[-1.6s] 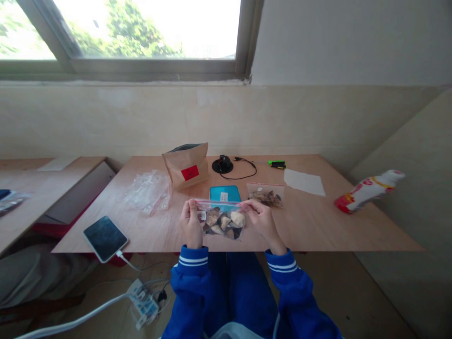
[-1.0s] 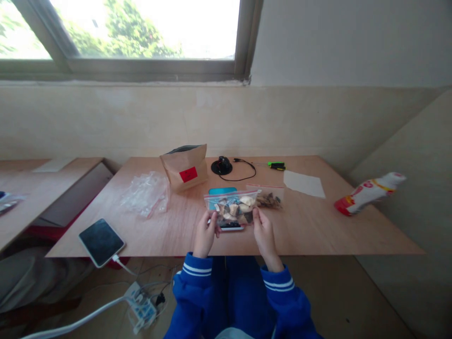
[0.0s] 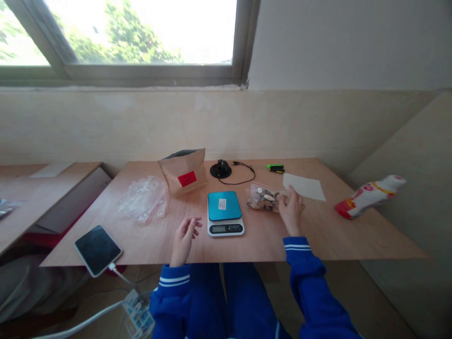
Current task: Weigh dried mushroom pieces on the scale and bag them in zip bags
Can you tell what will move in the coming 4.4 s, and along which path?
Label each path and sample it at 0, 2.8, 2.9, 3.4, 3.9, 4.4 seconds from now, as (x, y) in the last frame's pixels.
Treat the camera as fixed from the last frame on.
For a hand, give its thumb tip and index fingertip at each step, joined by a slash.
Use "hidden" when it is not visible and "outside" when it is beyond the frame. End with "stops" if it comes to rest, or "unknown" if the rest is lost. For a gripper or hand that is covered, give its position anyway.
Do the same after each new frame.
brown paper pouch with red label: (184, 172) (187, 194) (187, 194) (180, 195) (178, 189) (190, 181)
handful of pale dried mushroom pieces: hidden hidden hidden hidden (185, 189) (223, 165)
left hand: (197, 220)/(200, 220) (199, 210)/(196, 207) (198, 210)/(194, 205) (194, 210)/(179, 199) (192, 199)/(175, 185) (186, 179)/(181, 174)
right hand: (282, 194)/(289, 187) (174, 206)/(167, 205) (179, 209)/(170, 210) (181, 207)/(180, 199) (185, 196)/(184, 185) (222, 169)/(227, 161)

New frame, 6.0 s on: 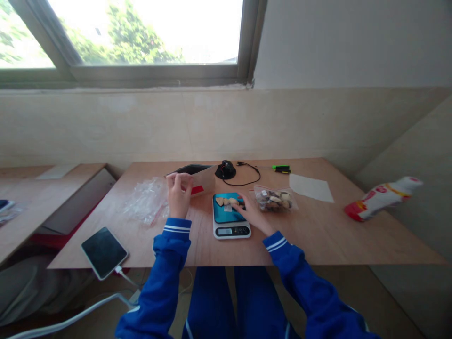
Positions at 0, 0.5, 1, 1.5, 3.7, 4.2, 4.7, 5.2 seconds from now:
brown paper pouch with red label: (196, 182) (192, 184) (194, 188) (188, 193) (189, 191) (191, 178) (183, 174) (184, 178)
left hand: (192, 180)/(189, 177) (193, 189)/(195, 189) (204, 201)/(206, 201) (200, 198)/(189, 190) (201, 204)/(197, 203) (183, 171)/(180, 172) (173, 165)/(175, 161) (174, 171)/(174, 165)
right hand: (236, 202)/(236, 191) (210, 181)/(195, 187) unknown

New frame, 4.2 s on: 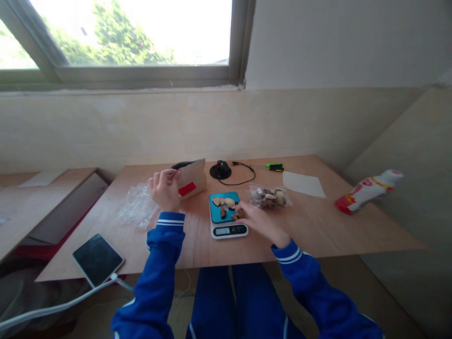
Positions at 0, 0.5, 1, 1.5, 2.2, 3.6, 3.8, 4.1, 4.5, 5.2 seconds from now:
brown paper pouch with red label: (187, 179) (179, 175) (180, 179) (176, 179) stops
left hand: (179, 172)/(175, 173) (168, 167)/(169, 162) (169, 173)/(169, 166) (185, 200)/(189, 197) (221, 222)/(225, 212) (228, 221)/(230, 207) (231, 219)/(233, 210) (232, 216)/(233, 210) (233, 214)/(235, 207) (220, 204)/(223, 198)
right hand: (237, 218)/(236, 212) (237, 217)/(231, 209) (255, 226)/(249, 216) (251, 228)/(244, 220) (237, 215)/(230, 209) (241, 197)/(237, 196) (241, 197)/(238, 198) (236, 202)/(236, 197) (241, 200)/(238, 194) (234, 215)/(233, 211)

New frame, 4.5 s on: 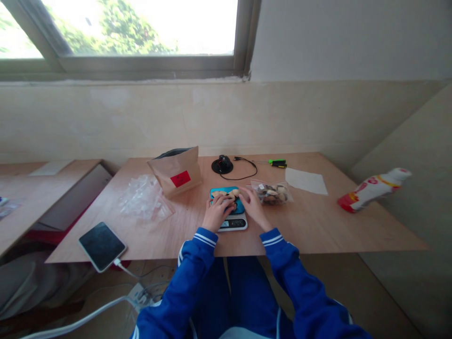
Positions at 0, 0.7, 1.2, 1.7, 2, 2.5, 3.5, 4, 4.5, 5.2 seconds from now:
brown paper pouch with red label: (177, 171) (177, 171) (177, 171) (177, 171) (177, 171) (177, 171) (180, 186) (181, 193) stops
left hand: (233, 208)/(235, 201) (219, 198)/(223, 192) (221, 199)/(218, 187) (212, 208)/(217, 203) (193, 221)/(199, 217) unknown
right hand: (241, 194)/(238, 188) (233, 209)/(233, 206) (240, 204)/(239, 204) (238, 207)/(233, 202) (262, 217)/(257, 212) (267, 227)/(259, 225) (196, 186)/(188, 192) unknown

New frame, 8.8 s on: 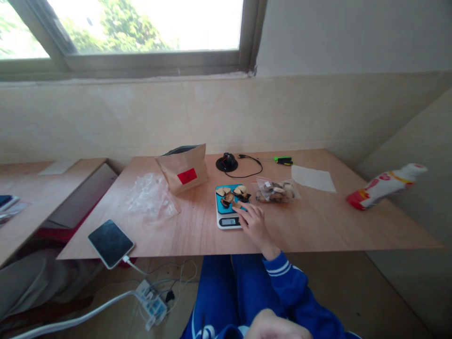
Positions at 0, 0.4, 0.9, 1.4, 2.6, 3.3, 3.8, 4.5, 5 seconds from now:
brown paper pouch with red label: (184, 169) (184, 169) (184, 169) (184, 169) (186, 168) (190, 179) (190, 190) (188, 191) (192, 178)
left hand: outside (228, 275)/(225, 304) (191, 256)/(193, 279) (182, 234)/(188, 248) (183, 162)/(183, 150) (191, 180)/(193, 178) (203, 208)/(209, 206) (196, 207)/(188, 207) (188, 173)/(180, 174)
right hand: (241, 215)/(232, 208) (266, 235)/(257, 231) (253, 246)/(242, 244) (222, 190)/(222, 193) (237, 188)/(235, 185) (203, 168)/(190, 173) unknown

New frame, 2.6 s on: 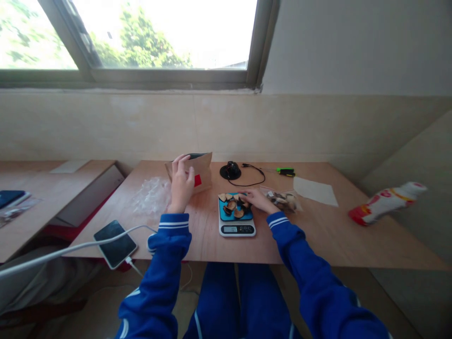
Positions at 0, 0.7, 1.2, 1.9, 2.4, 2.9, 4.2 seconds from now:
brown paper pouch with red label: (193, 174) (196, 184) (196, 195) (194, 197) (198, 184) (197, 179) (197, 180)
left hand: (191, 168)/(192, 157) (198, 186)/(199, 184) (208, 214)/(213, 212) (200, 212)/(194, 212) (195, 179)/(188, 179) (192, 174)/(189, 166) (188, 181)/(190, 169)
right hand: (241, 196)/(239, 193) (210, 175)/(198, 179) unknown

